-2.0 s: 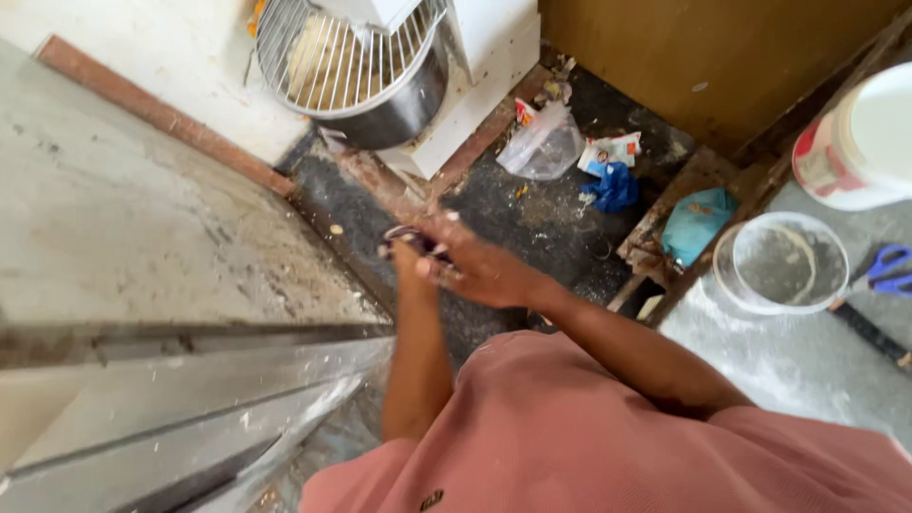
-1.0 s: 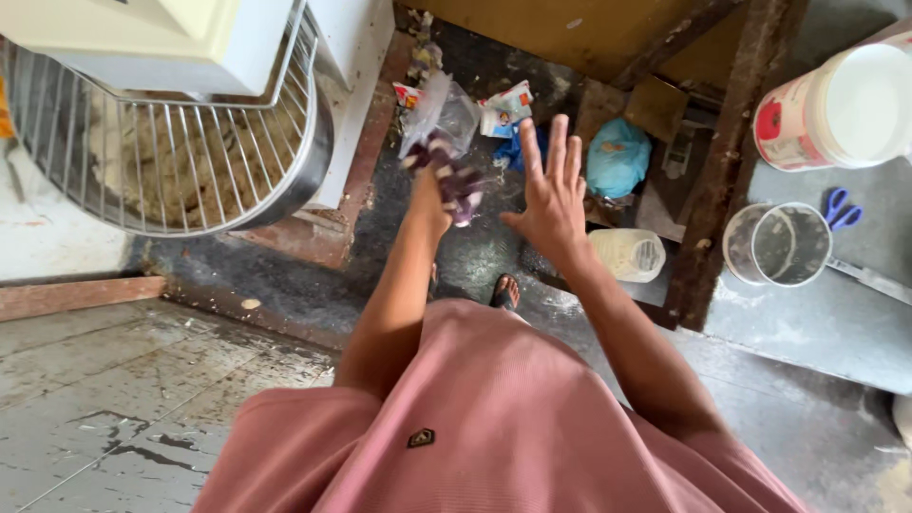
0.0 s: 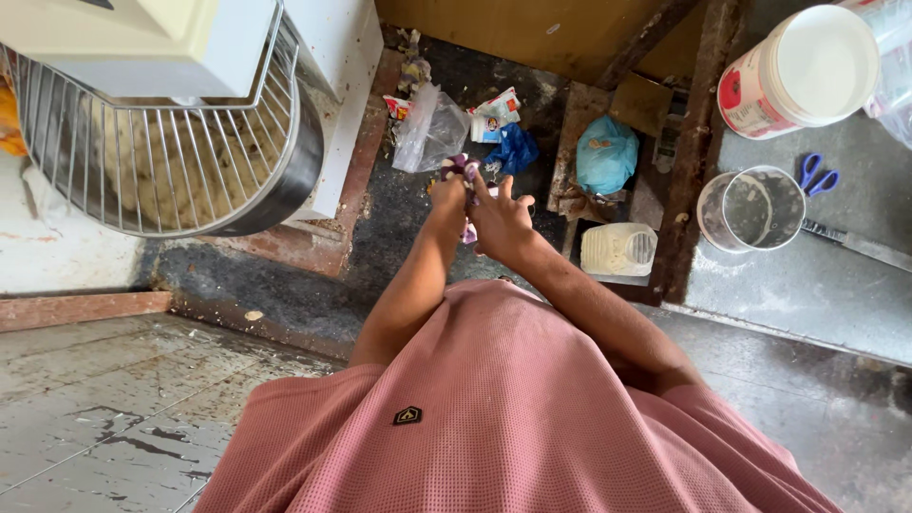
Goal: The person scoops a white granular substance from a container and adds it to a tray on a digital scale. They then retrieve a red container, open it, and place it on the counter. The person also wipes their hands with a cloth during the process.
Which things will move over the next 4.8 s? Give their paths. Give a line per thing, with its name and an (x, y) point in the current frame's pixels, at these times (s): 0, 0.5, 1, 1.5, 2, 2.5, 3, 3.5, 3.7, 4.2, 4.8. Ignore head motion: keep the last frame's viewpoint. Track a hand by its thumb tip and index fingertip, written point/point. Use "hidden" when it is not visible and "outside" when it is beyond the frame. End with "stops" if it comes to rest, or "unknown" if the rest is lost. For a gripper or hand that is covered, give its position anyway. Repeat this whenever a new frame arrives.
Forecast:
purple and white striped cloth: (466, 185) (486, 172) (484, 196) (392, 214) (513, 172) (558, 124) (653, 234) (549, 238) (559, 177) (474, 176) (557, 206)
left hand: (462, 168)/(467, 175) (491, 163)/(474, 161) (488, 185)/(482, 197) (407, 183)/(417, 188) (473, 132)/(520, 127) (559, 148)/(570, 147) (605, 246)/(638, 225) (541, 206)/(556, 190) (534, 148)/(552, 124) (437, 116)/(468, 113) (565, 182)/(590, 167)
right hand: (477, 255)/(468, 206) (491, 271)/(495, 237) (478, 281)/(480, 249) (463, 262)/(458, 224) (675, 149)/(607, 98) (704, 157)/(635, 94) (774, 164)/(712, 89) (801, 178)/(765, 84) (753, 147)/(694, 68) (542, 160)/(480, 101) (598, 170)/(572, 154)

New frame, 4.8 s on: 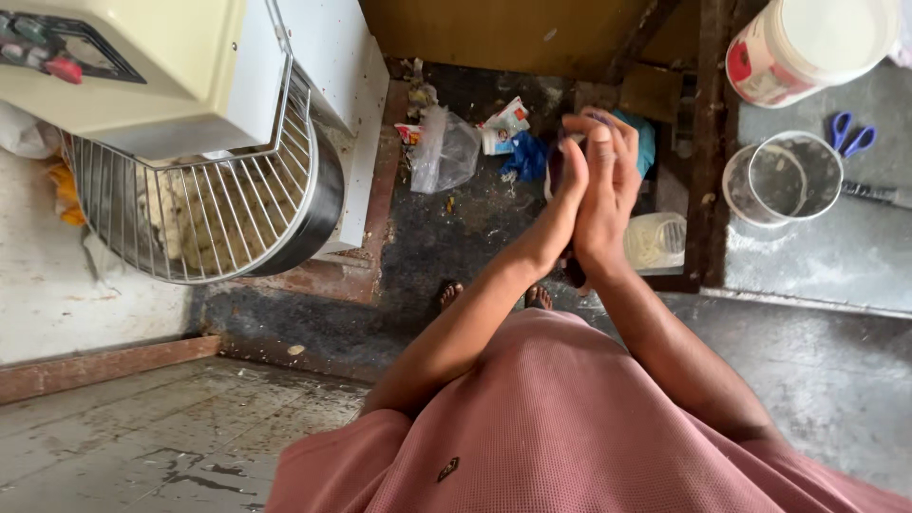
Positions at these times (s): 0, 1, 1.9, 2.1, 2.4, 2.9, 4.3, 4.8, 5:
purple and white striped cloth: (561, 178) (620, 292) (585, 286) (626, 284) (711, 206) (709, 170) stops
left hand: (566, 156)/(592, 141) (550, 201)/(561, 157) (793, 351)/(757, 313) (866, 350)/(841, 317) outside outside outside outside outside
right hand: (595, 135)/(568, 129) (664, 198)/(643, 212) (825, 363)/(810, 344) outside outside outside outside outside outside

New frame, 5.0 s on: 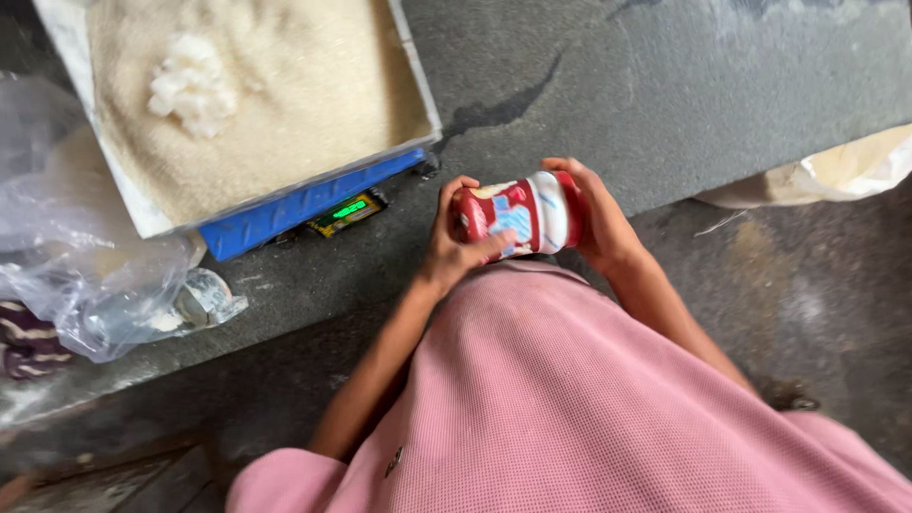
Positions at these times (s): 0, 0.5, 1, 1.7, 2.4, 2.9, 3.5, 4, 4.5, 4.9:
white jar with red label: (513, 217) (542, 205) (469, 260) (474, 216) (466, 224) (472, 225) (473, 223) (480, 222) (480, 218) (481, 212)
round red lid: (569, 208) (560, 167) (534, 246) (594, 84) stops
silver foil seal: hidden hidden (475, 250) (527, 156) hidden hidden hidden hidden hidden hidden
left hand: (510, 234)/(482, 180) (465, 188)/(505, 173) (451, 203)/(500, 214) (452, 227)/(451, 207) (470, 223)/(441, 211) (478, 227)/(444, 209) (496, 230)/(445, 209) (494, 242)/(446, 204) (510, 251)/(457, 189) (520, 230)/(458, 164)
right hand: (567, 169)/(546, 166) (572, 207)/(561, 173) (579, 274)/(550, 313) (564, 147)/(558, 146) (531, 183)/(536, 179) (539, 186)/(540, 178) (545, 184)/(546, 179) (550, 193)/(561, 188) (556, 195)/(550, 180) (530, 195)/(533, 187)

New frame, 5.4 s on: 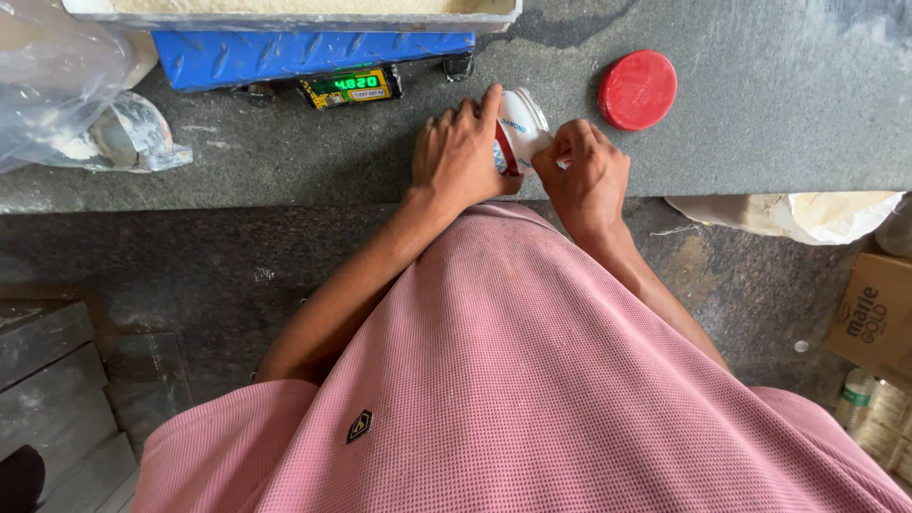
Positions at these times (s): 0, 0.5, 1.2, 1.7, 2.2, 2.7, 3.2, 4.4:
white jar with red label: (507, 138) (508, 136) (510, 137) (510, 130) (518, 134) (522, 130) (517, 145) (524, 151)
silver foil seal: hidden hidden hidden (548, 126) (550, 132) (552, 131) (554, 151) (585, 129)
left hand: (511, 183)/(490, 81) (507, 186)/(486, 79) (508, 184)/(490, 79) (508, 172)/(496, 70) (518, 174)/(518, 73) (519, 168)/(528, 71) (510, 187)/(534, 90) (519, 197)/(540, 99)
right hand: (546, 152)/(560, 146) (546, 144)/(552, 133) (554, 141)/(559, 138) (576, 143)/(566, 129) (561, 157)/(562, 139) (563, 150)/(563, 139) (573, 156)/(565, 133) (602, 144)/(596, 145)

